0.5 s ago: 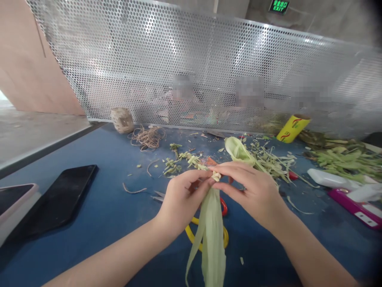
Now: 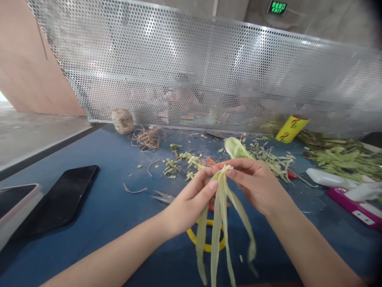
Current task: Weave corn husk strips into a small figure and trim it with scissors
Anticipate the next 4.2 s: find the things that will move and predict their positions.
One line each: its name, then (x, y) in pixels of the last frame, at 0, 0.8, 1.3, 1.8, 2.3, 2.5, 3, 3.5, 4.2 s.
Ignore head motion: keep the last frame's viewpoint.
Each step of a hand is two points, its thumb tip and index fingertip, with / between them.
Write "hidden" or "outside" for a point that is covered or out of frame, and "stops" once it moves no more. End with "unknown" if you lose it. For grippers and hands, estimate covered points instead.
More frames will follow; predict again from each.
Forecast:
bundle of pale green corn husk strips: (220, 214) (215, 221) (184, 241) (144, 215) (139, 220) (136, 219) (142, 220) (144, 230) (144, 227)
scissors with red and yellow handles: (206, 222) (206, 222) (206, 222) (190, 211) (188, 209) (201, 195) (217, 196) (218, 197) (217, 200)
left hand: (219, 179)/(224, 174) (227, 188)/(230, 178) (220, 173)/(219, 187) (180, 160)/(181, 169) (172, 160)/(166, 169) (167, 156)/(162, 167) (172, 163)/(167, 175) (180, 171)/(178, 180) (180, 171)/(176, 180)
right hand: (224, 171)/(221, 166) (217, 177)/(217, 174) (218, 168)/(220, 168) (201, 219)/(196, 199) (212, 218)/(196, 205) (214, 204)/(210, 193) (212, 207)/(224, 197) (212, 210)/(225, 200) (212, 211)/(222, 201)

